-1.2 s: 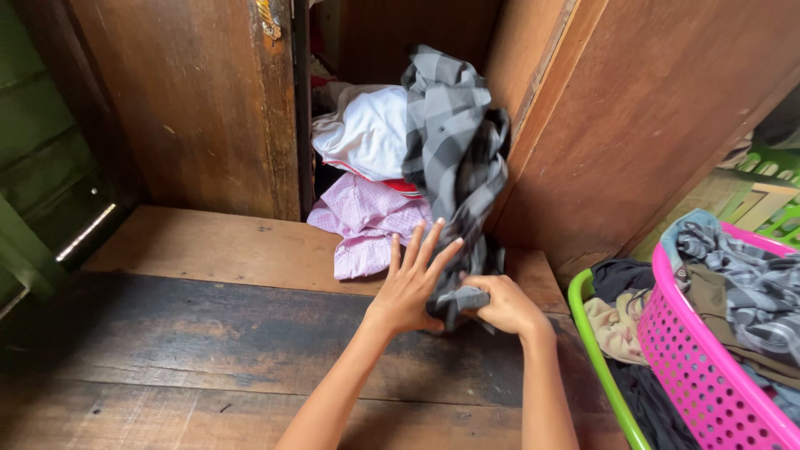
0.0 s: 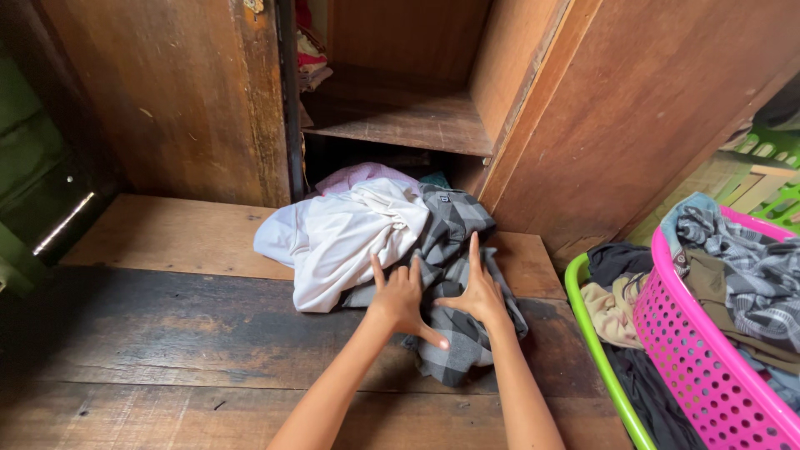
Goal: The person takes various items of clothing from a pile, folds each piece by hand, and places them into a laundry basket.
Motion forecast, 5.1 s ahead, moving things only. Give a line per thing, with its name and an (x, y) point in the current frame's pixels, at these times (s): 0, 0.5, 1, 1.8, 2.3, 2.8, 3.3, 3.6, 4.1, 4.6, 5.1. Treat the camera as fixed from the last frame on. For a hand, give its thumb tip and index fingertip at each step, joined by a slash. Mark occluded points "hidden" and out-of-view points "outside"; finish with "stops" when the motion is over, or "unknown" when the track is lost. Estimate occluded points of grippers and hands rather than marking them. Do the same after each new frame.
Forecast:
gray and black checkered shirt: (452, 278) (469, 285) (562, 282) outside outside outside outside outside outside outside (770, 342)
left hand: (443, 354)/(408, 256) (440, 346)/(466, 265) (513, 316)/(558, 271) outside outside outside (693, 368)/(784, 345) (739, 316)/(761, 327) (720, 310)/(726, 307) (719, 297)/(715, 296) (590, 286)/(599, 225)
right hand: (438, 306)/(480, 234) (461, 319)/(468, 283) (548, 319)/(568, 299) outside outside outside (772, 389)/(777, 322) (769, 359)/(770, 305) (743, 361)/(742, 322) (737, 369)/(719, 342) (632, 292)/(670, 233)

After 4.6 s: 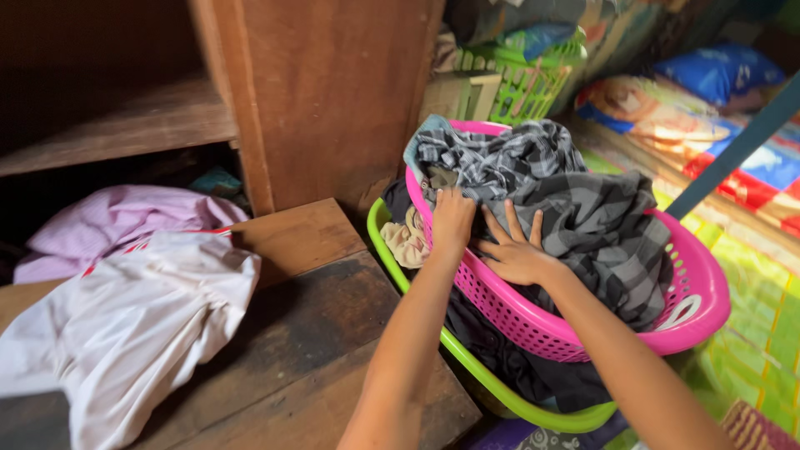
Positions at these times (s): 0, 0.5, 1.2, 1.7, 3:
gray and black checkered shirt: (581, 244) (464, 242) stops
white shirt with red trim: (138, 325) (138, 325) (147, 334) (173, 330) (559, 246)
left hand: (465, 209)/(464, 209) (352, 250)/(332, 193) (175, 391)/(130, 316) (179, 367)/(155, 316) (539, 283)/(555, 207)
right hand: (485, 262)/(473, 246) (379, 242)/(384, 179) (185, 370)/(158, 308) (182, 353)/(183, 311) (563, 274)/(609, 191)

